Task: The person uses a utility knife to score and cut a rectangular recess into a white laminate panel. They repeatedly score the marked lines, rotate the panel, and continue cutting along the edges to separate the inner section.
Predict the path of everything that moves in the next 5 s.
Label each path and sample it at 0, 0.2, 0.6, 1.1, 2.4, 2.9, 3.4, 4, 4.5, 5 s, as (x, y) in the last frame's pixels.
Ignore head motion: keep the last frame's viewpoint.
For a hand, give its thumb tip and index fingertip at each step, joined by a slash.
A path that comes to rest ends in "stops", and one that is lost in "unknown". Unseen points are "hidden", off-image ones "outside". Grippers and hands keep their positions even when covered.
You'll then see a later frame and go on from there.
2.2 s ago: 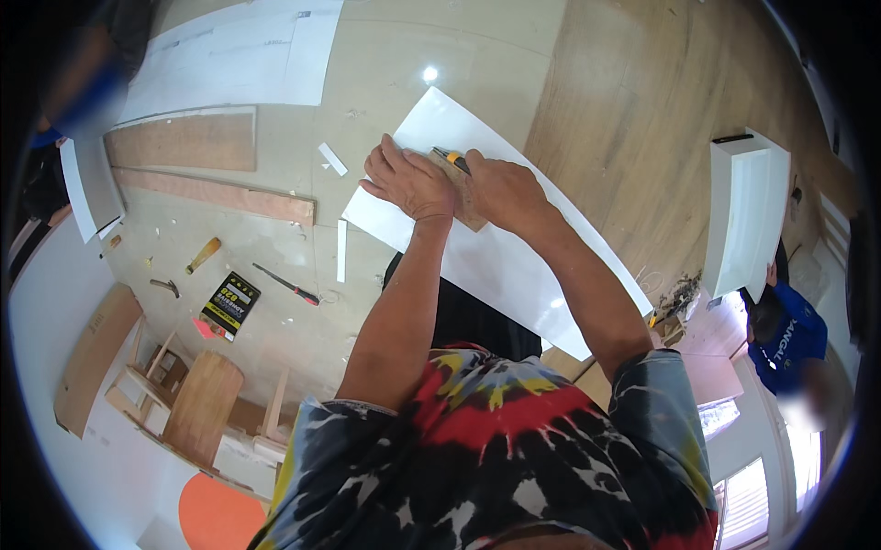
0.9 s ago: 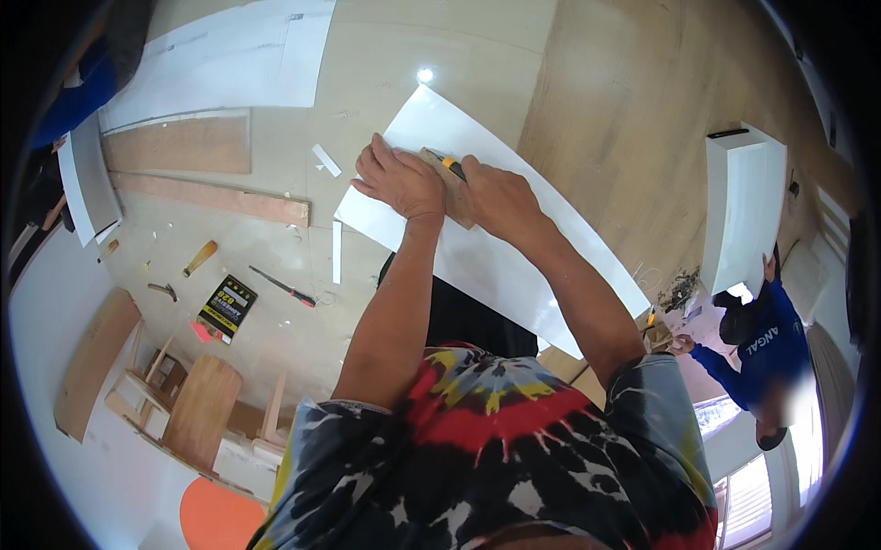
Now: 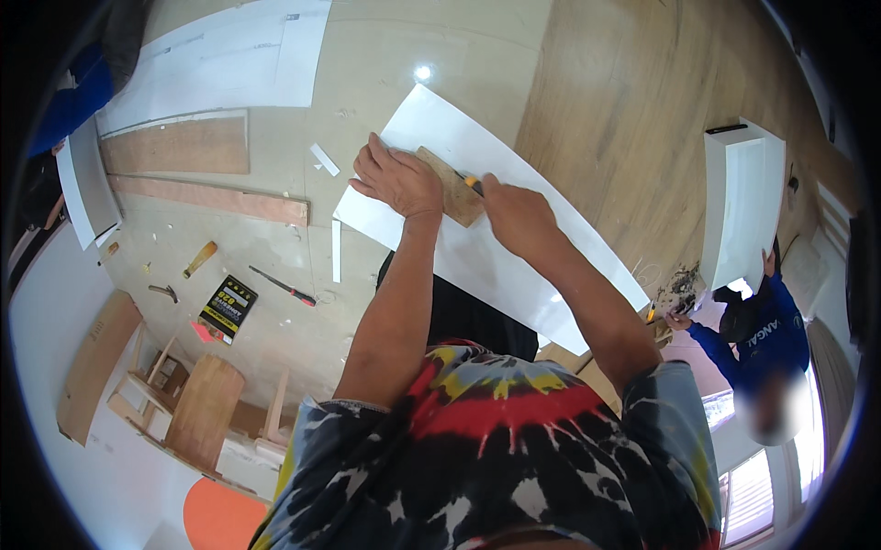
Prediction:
yellow and black utility knife: (476, 186) (494, 191) (449, 158) (445, 160) (479, 184) (501, 196) (455, 231) (432, 240) (427, 246) (459, 255)
small wooden block: (452, 188) (452, 188) (448, 185) (447, 190) (450, 184) (450, 183) (428, 208) (405, 217) (400, 223) (424, 228)
left hand: (395, 149)/(371, 134) (394, 151)/(370, 137) (395, 148)/(370, 134) (397, 149)/(371, 135) (394, 148)/(370, 133) (391, 140)/(363, 129) (359, 191)/(342, 180) (375, 206)/(342, 184) (378, 212)/(342, 183) (350, 222)/(324, 211)
right hand: (494, 203)/(496, 195) (501, 206)/(511, 203) (456, 175)/(470, 174) (459, 181)/(467, 174) (496, 202)/(498, 198) (491, 216)/(506, 195) (455, 247)/(470, 214) (425, 258)/(440, 221) (425, 260)/(436, 227) (446, 265)/(464, 232)

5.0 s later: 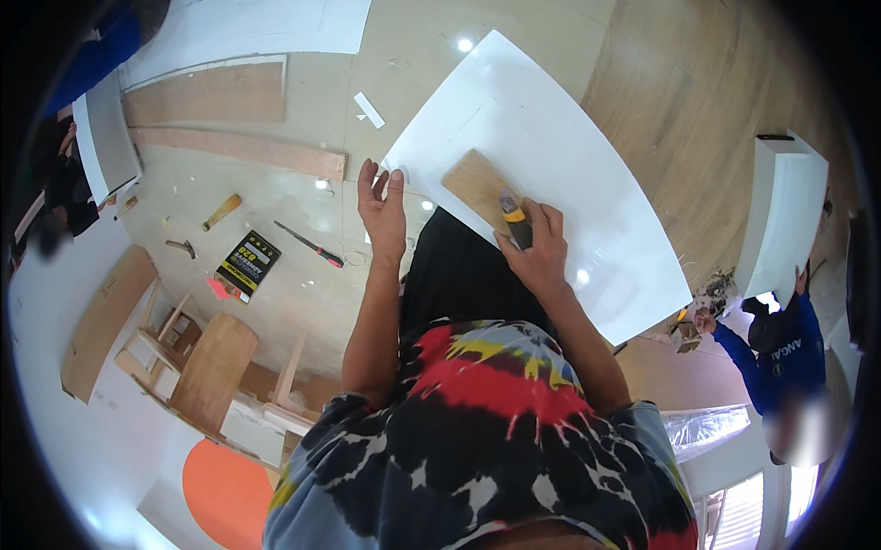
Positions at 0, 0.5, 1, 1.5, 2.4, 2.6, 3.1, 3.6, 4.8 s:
yellow and black utility knife: (518, 224) (487, 217) (485, 216) (486, 209) (477, 166) (475, 162) (470, 160) (521, 203) (469, 162)
small wooden block: (482, 190) (463, 183) (461, 182) (471, 178) (474, 194) (473, 193) (472, 192) (479, 189) (472, 192)
left hand: (400, 174)/(370, 162) (439, 176)/(394, 140) (442, 173)/(393, 140) (412, 133)/(393, 128) (413, 142)/(397, 129) stops
right hand: (502, 234)/(526, 199) (482, 231)/(505, 191) (480, 230)/(501, 191) (480, 225)/(501, 188) (484, 182)/(495, 176) (482, 178)/(494, 173) (485, 182)/(489, 177) (530, 218)/(538, 216) (485, 179)/(491, 176)

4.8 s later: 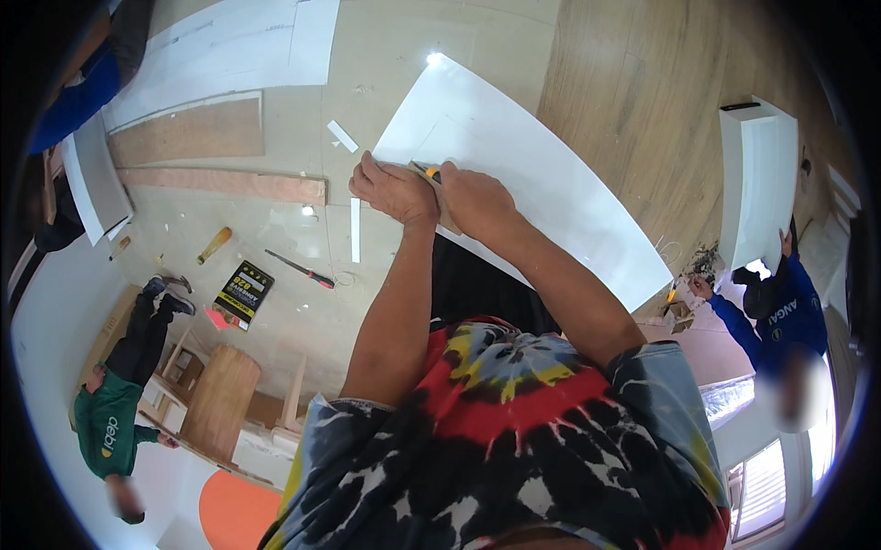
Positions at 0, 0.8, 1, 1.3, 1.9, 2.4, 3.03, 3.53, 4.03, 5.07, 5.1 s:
yellow and black utility knife: (435, 175) (443, 173) (443, 173) (442, 173) (456, 185) (478, 184) (443, 176) (439, 177) (478, 202) (442, 184) (441, 181)
right hand: (451, 189)/(457, 186) (449, 187)/(462, 184) (444, 185)/(461, 183) (446, 186)/(461, 184) (470, 201)/(474, 197) (477, 197)/(490, 196) (448, 189)/(460, 183) (453, 191)/(458, 185) (490, 216)/(496, 215) (451, 197)/(460, 191) (452, 196)/(461, 191)

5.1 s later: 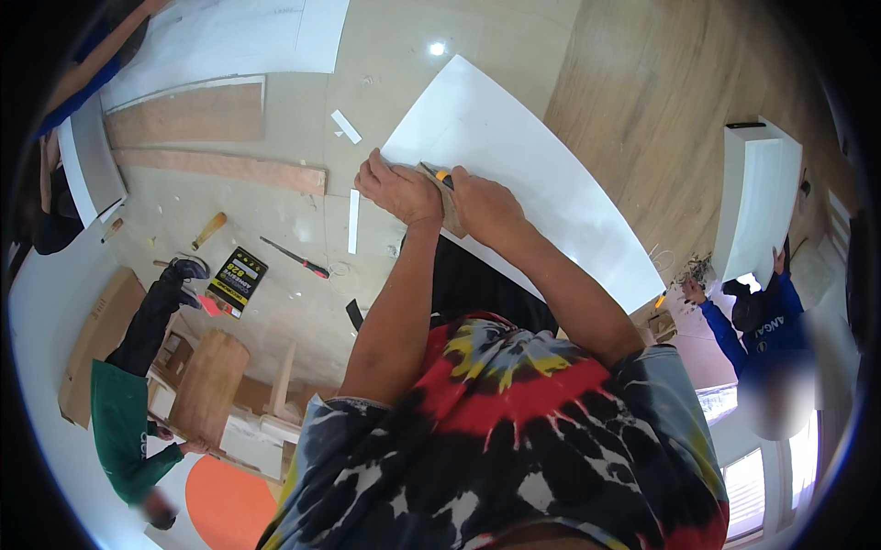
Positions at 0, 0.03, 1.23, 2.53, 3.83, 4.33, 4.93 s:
white laminate panel: (519, 192) (518, 190) (528, 186) (555, 239) (555, 219) (549, 230) (521, 138)
yellow and black utility knife: (446, 179) (445, 175) (542, 241) (541, 291) (518, 292) (529, 275) (581, 184)
small wooden block: (449, 205) (447, 202) (525, 195) hidden hidden hidden hidden
left hand: (392, 164)/(375, 148) (393, 163)/(375, 147) (367, 139)/(344, 121) (445, 203)/(445, 174) (522, 142)/(523, 100) (519, 150)/(478, 120) (419, 103)/(384, 109)
right hand: (454, 191)/(464, 186) (455, 191)/(464, 186) (514, 241)/(547, 229) (546, 285)/(548, 280) (529, 290)/(531, 280) (527, 264)/(528, 263) (568, 181)/(570, 179)

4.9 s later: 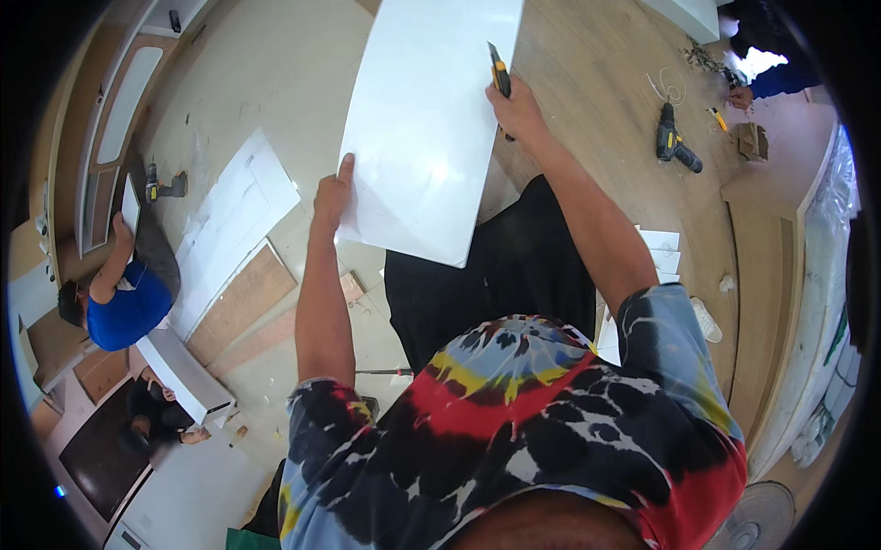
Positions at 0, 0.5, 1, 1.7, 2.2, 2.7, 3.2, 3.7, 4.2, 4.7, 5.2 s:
white laminate panel: (429, 107) (428, 96) (466, 98) (522, 79) (515, 74) (496, 81) (501, 82) (501, 84) (506, 86) (503, 107) (515, 87)
yellow and black utility knife: (501, 82) (469, 22) (598, 178) (652, 118) (646, 166) (649, 172) (653, 178) (642, 189) (640, 149) (639, 158) (665, 204)
left hand: (348, 156)/(347, 188) (414, 171)/(438, 182) (473, 175)/(490, 177) (562, 150)/(572, 168) (581, 105)/(578, 91) (571, 133)/(578, 108) (570, 132)/(577, 107) (601, 128)/(615, 114) (606, 138)/(619, 123) (595, 154)/(612, 146) (596, 95)/(602, 68)
right hand: (486, 90)/(495, 92) (470, 29)/(470, 21) (577, 170)/(588, 177) (641, 117)/(656, 114) (649, 170)/(640, 159) (656, 174)/(646, 157) (660, 194)/(653, 170) (642, 163)/(640, 166) (635, 141)/(639, 156) (637, 139)/(637, 153) (688, 182)/(673, 182)

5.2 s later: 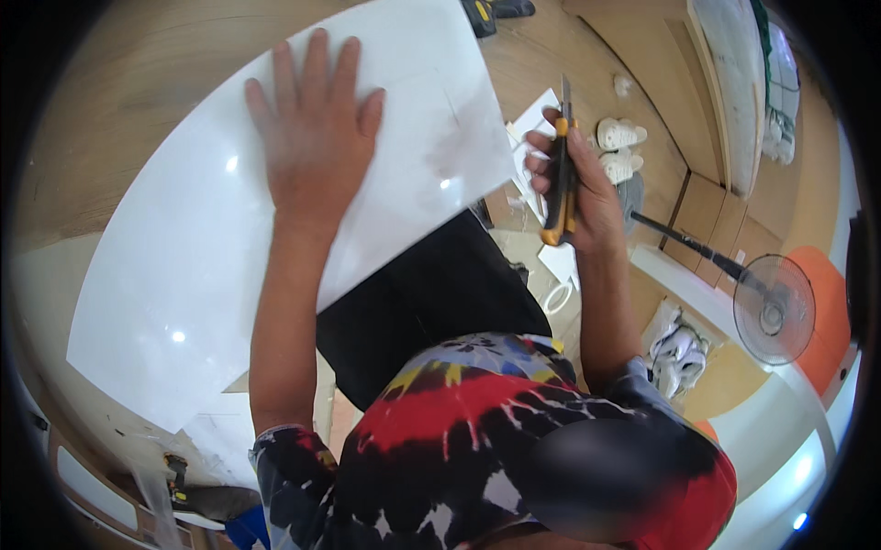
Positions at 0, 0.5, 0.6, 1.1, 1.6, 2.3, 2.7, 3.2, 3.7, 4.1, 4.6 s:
white laminate panel: (282, 206) (279, 185) (267, 184) (281, 189) (283, 192) (279, 199) (275, 205) (272, 207) (271, 210) (271, 212) (266, 216)
yellow and black utility knife: (560, 168) (570, 211) (579, 226) (534, 210) (491, 138) (474, 111) (473, 109) (462, 94) (461, 85) (460, 85) (533, 189)
left hand: (374, 94)/(351, 44) (328, 82)/(277, 45) (314, 73)/(263, 37) (367, 83)/outside (407, 82)/outside (410, 80)/outside (408, 79)/(383, 2) (417, 78)/outside (419, 79)/outside (406, 73)/(379, 1) (419, 76)/outside
right hand: (579, 129)/(547, 115) (587, 212)/(555, 153) (592, 237)/(567, 164) (533, 221)/(524, 145) (484, 129)/(481, 127) (462, 106)/(477, 118) (461, 106)/(475, 117) (462, 110)/(477, 113) (467, 108)/(474, 111) (459, 97)/(476, 110) (474, 101)/(477, 104)

